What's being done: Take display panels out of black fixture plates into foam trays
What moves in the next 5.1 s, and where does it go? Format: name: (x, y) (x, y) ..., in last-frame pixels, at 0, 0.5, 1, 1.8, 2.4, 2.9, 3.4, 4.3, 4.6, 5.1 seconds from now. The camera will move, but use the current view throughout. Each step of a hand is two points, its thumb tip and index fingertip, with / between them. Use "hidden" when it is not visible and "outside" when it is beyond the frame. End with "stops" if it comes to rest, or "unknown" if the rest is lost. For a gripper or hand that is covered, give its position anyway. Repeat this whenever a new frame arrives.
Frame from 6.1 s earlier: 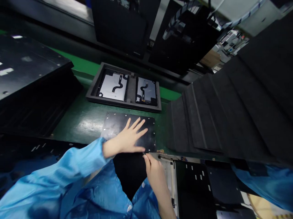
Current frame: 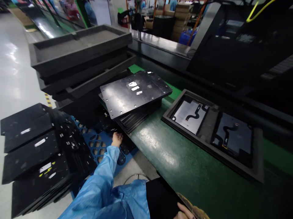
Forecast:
black fixture plate with torn white labels: (135, 91) (136, 91) (132, 105) (193, 202) (183, 185) (183, 176) (181, 179) (196, 191) (199, 181) (205, 183)
display panel with flex cable: hidden hidden hidden hidden hidden hidden hidden outside outside (213, 215)
small metal pry tool: hidden hidden outside outside outside outside outside outside (204, 215) outside
left hand: (112, 128)/(114, 127) (138, 116)/(132, 93) (125, 140)/(140, 125) outside (176, 206)/outside (222, 208)/(223, 190) (232, 205)/(230, 185) (243, 214)/(242, 209) (265, 208)/(260, 198) (271, 197)/(262, 187)

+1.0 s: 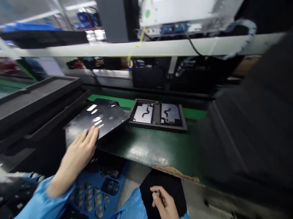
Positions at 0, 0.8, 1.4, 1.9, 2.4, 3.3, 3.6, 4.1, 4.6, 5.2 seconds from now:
black fixture plate with torn white labels: (96, 122) (166, 165) (157, 159) (159, 156) (160, 159) (165, 157) (166, 150) (171, 150) (167, 155) (175, 149)
display panel with flex cable: hidden hidden hidden hidden hidden (156, 155) (156, 155) (153, 151) (186, 141) (157, 107)
small metal pry tool: (161, 196) (191, 213) (195, 200) (184, 188) (185, 188) (185, 180) (168, 165) (169, 176) (291, 198) hidden
left hand: (94, 144)/(99, 127) (157, 175)/(168, 172) (151, 171)/(164, 166) (173, 153)/(173, 144) (178, 149)/(176, 140) (169, 144)/(171, 143) (173, 135)/(175, 133) (173, 129)/(175, 128) (174, 129)/(175, 128) (174, 158)/(175, 152)
right hand: (155, 192)/(150, 192) (192, 202)/(186, 215) (196, 204)/(186, 197) (184, 189)/(176, 192) (185, 185)/(176, 186) (187, 183)/(187, 190) (168, 172)/(169, 164) (169, 157)/(164, 153) (211, 149)/(223, 150) (164, 98)/(169, 100)

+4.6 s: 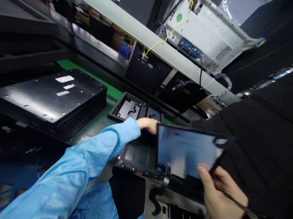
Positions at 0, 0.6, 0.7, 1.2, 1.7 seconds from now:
black fixture plate with torn white labels: (140, 155) (149, 152) (148, 152) (146, 160) (150, 160)
display panel with flex cable: (190, 159) (152, 111) (153, 112) (155, 113) (162, 118)
small metal pry tool: (240, 207) hidden hidden hidden (173, 128)
left hand: (160, 136)/(160, 135) (151, 162)/(153, 157) (150, 165)/(152, 158) (146, 175)/(150, 168) (148, 167)/(150, 163)
right hand: (198, 165)/(203, 167) (159, 105)/(163, 108) (160, 108)/(166, 113) (162, 112)/(164, 115) (169, 117)/(169, 119)

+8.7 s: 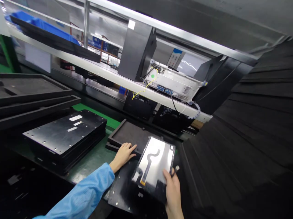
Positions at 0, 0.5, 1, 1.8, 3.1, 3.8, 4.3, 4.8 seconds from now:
black fixture plate with torn white labels: (135, 193) (135, 193) (135, 193) (135, 193) (157, 178) (151, 180) (144, 190) (151, 175)
display panel with flex cable: (154, 165) (159, 143) (161, 143) (149, 144) stops
small metal pry tool: (175, 172) hidden hidden (153, 172) outside outside outside outside
left hand: (134, 155)/(136, 146) (135, 156)/(137, 147) (135, 156)/(137, 147) (128, 165)/(131, 157) (145, 211)/(150, 184) (129, 218)/(144, 189) (115, 218)/(136, 208) (144, 162)/(145, 156)
right hand: (164, 169)/(163, 164) (164, 135)/(164, 133) (165, 135)/(164, 134) (150, 169)/(147, 169) outside outside outside outside

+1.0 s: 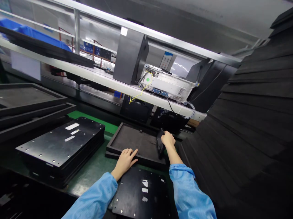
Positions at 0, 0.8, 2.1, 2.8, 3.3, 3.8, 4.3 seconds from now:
black fixture plate with torn white labels: (143, 193) (143, 193) (161, 180) (155, 182) (150, 193) (155, 178) (164, 200)
display panel with flex cable: (160, 144) (149, 146) stops
small metal pry tool: hidden (156, 174) outside outside outside outside hidden
left hand: (136, 159)/(137, 150) (129, 169)/(132, 161) (151, 215)/(153, 186) outside/(147, 192) outside/(141, 213) (146, 165)/(146, 159) (137, 177)/(133, 173)
right hand: (164, 136)/(163, 134) (152, 171)/(149, 172) outside outside outside outside unknown

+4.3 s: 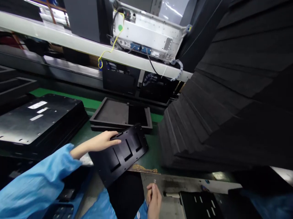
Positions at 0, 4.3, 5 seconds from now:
black fixture plate with three white labels: (34, 117) (51, 116) (46, 121)
left hand: (121, 141)/(120, 139) (67, 123)/(46, 107) (37, 137)/(49, 120)

